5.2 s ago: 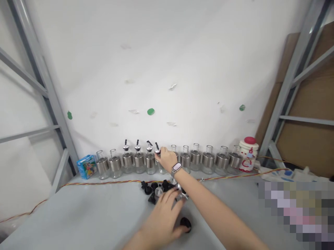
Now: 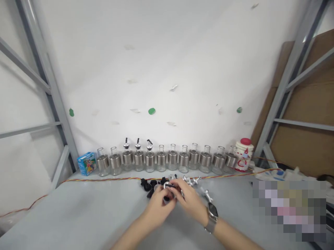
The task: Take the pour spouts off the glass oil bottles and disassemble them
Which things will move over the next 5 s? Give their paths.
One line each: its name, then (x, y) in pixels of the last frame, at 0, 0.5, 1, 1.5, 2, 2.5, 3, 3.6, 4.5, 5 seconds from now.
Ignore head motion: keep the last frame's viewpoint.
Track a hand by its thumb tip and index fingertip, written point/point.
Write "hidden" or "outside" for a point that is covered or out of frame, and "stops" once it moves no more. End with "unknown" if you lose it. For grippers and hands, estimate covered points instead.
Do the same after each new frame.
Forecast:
silver and black pour spout: (167, 188) (174, 192) (174, 189) (174, 189) (164, 183) hidden hidden hidden hidden hidden
silver and black pour spout: hidden hidden hidden hidden hidden (172, 191) (173, 191) (174, 187) (188, 170) (182, 178)
left hand: (175, 198)/(174, 201) (173, 199)/(174, 184) (174, 195)/(175, 184) (174, 187)/(175, 190) (170, 186)/(163, 179) (174, 196)/(168, 178) (172, 193)/(171, 196) (169, 179)/(170, 194) (154, 175)/(155, 180) (164, 182)/(160, 179)
right hand: (173, 188)/(169, 184) (177, 183)/(177, 190) (178, 182)/(182, 192) (179, 179)/(184, 190) (186, 182)/(186, 184) (177, 183)/(174, 186) (177, 184)/(177, 191) (178, 181)/(177, 185) (191, 169)/(192, 176) (185, 173)/(183, 177)

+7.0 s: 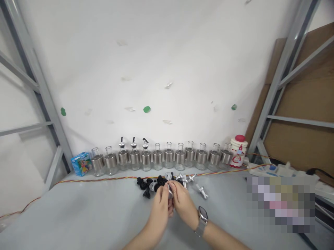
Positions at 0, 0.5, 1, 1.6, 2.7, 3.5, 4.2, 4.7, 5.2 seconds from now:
glass oil bottle with steel sleeve: (146, 159) (146, 159) (146, 159) (146, 159) (146, 159) (146, 168) (165, 207) (153, 178) (152, 174)
silver and black pour spout: (145, 144) (145, 144) (145, 144) (145, 144) (145, 144) (162, 147) (198, 172) (167, 180) hidden
silver and black pour spout: (170, 190) (170, 192) (162, 191) (169, 194) hidden hidden hidden hidden hidden
left hand: (169, 183)/(170, 192) (170, 184)/(171, 190) (159, 178)/(161, 195) (168, 183)/(169, 195) (152, 183)/(153, 175) (146, 175)/(138, 161) (151, 222)/(168, 225) (154, 187)/(162, 181) (159, 183)/(157, 177)
right hand: (172, 184)/(165, 185) (171, 183)/(164, 183) (166, 189)/(162, 188) (170, 185)/(164, 187) (156, 156)/(155, 151) (156, 154)/(160, 157) (187, 178)/(187, 171) (166, 188)/(160, 175) (148, 153)/(150, 160)

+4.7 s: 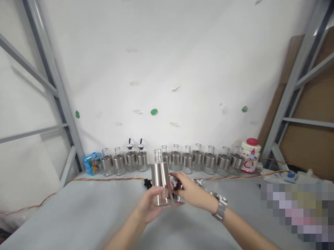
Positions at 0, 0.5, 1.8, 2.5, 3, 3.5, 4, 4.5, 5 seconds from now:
glass oil bottle with steel sleeve: (161, 181) (160, 176) (154, 160) stops
silver and black pour spout: (175, 183) hidden (164, 189) (174, 193) (170, 191) (171, 189) hidden hidden hidden
left hand: (162, 189)/(170, 184) (167, 185)/(164, 179) (162, 177)/(158, 188) (173, 188)/(167, 201) (170, 188)/(166, 197) (167, 185)/(165, 193) (159, 177)/(160, 187) (166, 183)/(168, 187) (167, 181)/(166, 184)
right hand: (174, 191)/(168, 178) (156, 155)/(158, 162) (167, 198)/(165, 179) (177, 196)/(172, 194) (176, 190)/(178, 201) unknown

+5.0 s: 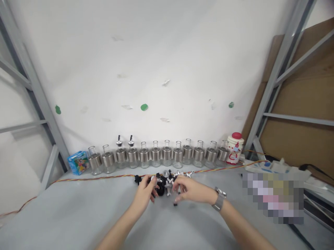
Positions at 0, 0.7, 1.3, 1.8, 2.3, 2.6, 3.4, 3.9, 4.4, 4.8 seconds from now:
silver and black pour spout: hidden hidden hidden (161, 185) (166, 185) (164, 190) (167, 180) (171, 174) hidden hidden
left hand: (157, 177)/(157, 179) (156, 176)/(155, 178) (153, 174)/(152, 181) (156, 180)/(158, 176) (163, 191)/(163, 181) (161, 187)/(161, 189) (150, 177)/(153, 185) (152, 176)/(150, 172) (161, 183)/(159, 192) (167, 192)/(162, 185)
right hand: (174, 201)/(173, 192) (176, 189)/(172, 190) (164, 191)/(161, 191) (162, 191)/(165, 191) (168, 176)/(175, 194) (165, 181)/(172, 198) (173, 173)/(178, 193) (174, 175)/(171, 172) (161, 197)/(160, 192) (168, 197)/(164, 192)

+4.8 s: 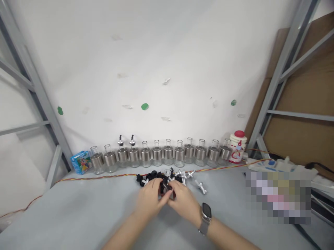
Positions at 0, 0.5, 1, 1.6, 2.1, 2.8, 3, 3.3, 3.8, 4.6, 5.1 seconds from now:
glass oil bottle with steel sleeve: (134, 156) (134, 156) (134, 156) (134, 156) (134, 156) (134, 156) (134, 156) (134, 156) (129, 164) (120, 183) (138, 166)
silver and black pour spout: (133, 141) (133, 141) (133, 141) (133, 141) (133, 141) (133, 141) (133, 141) (132, 141) (135, 144) (141, 145) (154, 144)
silver and black pour spout: (167, 189) (168, 189) (169, 191) (169, 192) (170, 197) hidden hidden hidden hidden hidden hidden
left hand: (169, 191)/(163, 184) (165, 187)/(160, 178) (162, 186)/(162, 188) (163, 186)/(162, 190) (168, 191)/(166, 195) (145, 171)/(143, 182) (135, 167)/(139, 178) (132, 167)/(137, 172) (134, 166)/(122, 160) (111, 171)/(129, 192) (141, 174)/(140, 164)
right hand: (169, 196)/(166, 190) (168, 193)/(164, 188) (168, 193)/(165, 193) (169, 194)/(168, 192) (172, 199)/(168, 198) (160, 178)/(160, 167) (145, 156)/(147, 150) (129, 145)/(132, 147) (130, 148)/(135, 152) (137, 151)/(135, 149) (151, 141)/(150, 148)

